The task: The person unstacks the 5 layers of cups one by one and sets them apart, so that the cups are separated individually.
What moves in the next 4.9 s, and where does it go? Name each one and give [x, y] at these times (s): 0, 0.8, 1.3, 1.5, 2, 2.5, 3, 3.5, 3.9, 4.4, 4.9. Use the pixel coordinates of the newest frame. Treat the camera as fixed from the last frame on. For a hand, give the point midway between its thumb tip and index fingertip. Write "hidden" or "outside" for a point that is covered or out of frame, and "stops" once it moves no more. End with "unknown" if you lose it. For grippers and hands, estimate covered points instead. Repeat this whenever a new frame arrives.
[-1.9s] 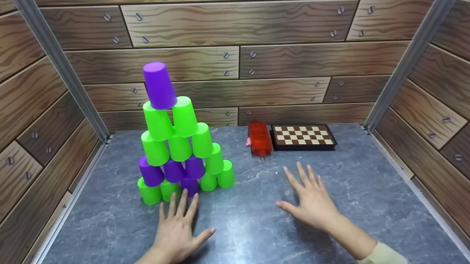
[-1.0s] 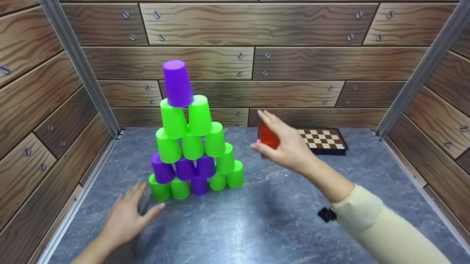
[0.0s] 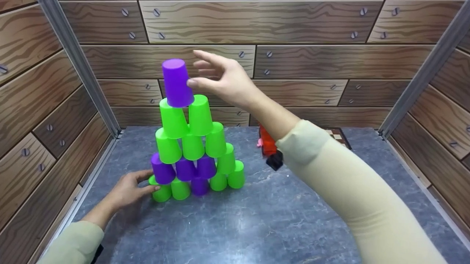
purple plastic cup: [178, 83] [182, 80] [243, 77] [270, 86] [319, 118] [343, 148] [350, 160] [352, 162] [354, 161] [358, 161] [358, 161]
right hand: [200, 73] [187, 72] [249, 70] [276, 80] [319, 114] [345, 144] [351, 156] [350, 158] [349, 158] [353, 152] [340, 120]

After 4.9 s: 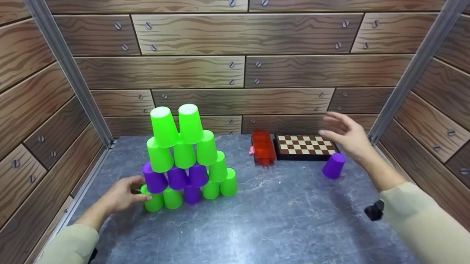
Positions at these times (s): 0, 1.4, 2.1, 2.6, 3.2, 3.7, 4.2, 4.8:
green plastic cup: [190, 124] [190, 124] [189, 124] [199, 120] [258, 118] [302, 129] [328, 142] [346, 166]
right hand: [327, 126] [201, 113] [196, 121] [206, 116] [266, 115] [308, 128] [334, 141] [352, 163]

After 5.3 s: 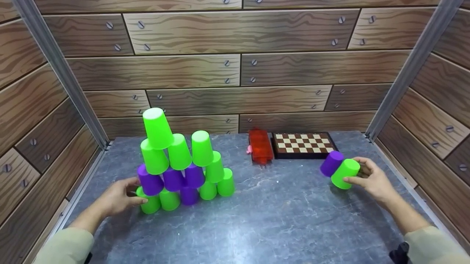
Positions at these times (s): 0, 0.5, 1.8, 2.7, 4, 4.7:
right hand: [351, 172] [348, 176] [346, 176] [340, 144] [180, 114] [161, 124]

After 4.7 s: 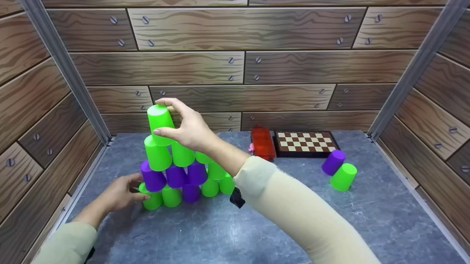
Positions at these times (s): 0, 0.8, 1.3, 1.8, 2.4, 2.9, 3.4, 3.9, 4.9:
green plastic cup: [161, 124] [202, 113] [255, 119] [299, 141] [330, 174] [348, 187] [354, 194] stops
right hand: [165, 121] [209, 109] [262, 114] [305, 138] [334, 172] [353, 184] [359, 191] [359, 190] [354, 156]

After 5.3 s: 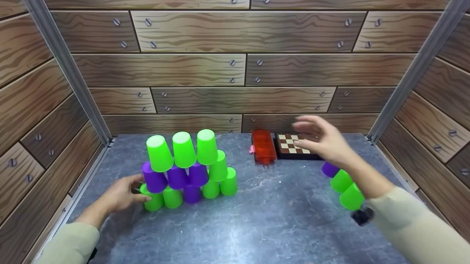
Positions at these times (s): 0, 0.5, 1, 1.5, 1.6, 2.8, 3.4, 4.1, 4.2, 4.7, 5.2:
green plastic cup: [206, 147] [206, 147] [206, 147] [206, 147] [208, 146] [302, 140] [310, 158] [310, 163] stops
right hand: [301, 135] [234, 130] [214, 137] [211, 142] [214, 141] [308, 137] [314, 155] [314, 160] [314, 160] [314, 160] [307, 143]

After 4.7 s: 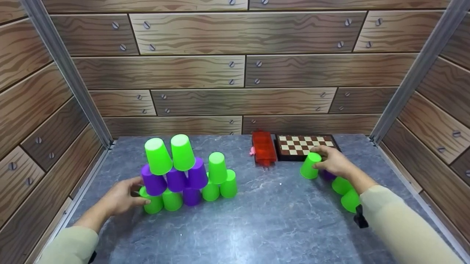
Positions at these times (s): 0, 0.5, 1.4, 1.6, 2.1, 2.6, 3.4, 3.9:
green plastic cup: [183, 153] [183, 153] [183, 153] [183, 153] [182, 153] [185, 150] [255, 135] [294, 149]
right hand: [315, 161] [308, 144] [202, 136] [194, 141] [188, 146] [189, 144] [261, 131] [301, 147]

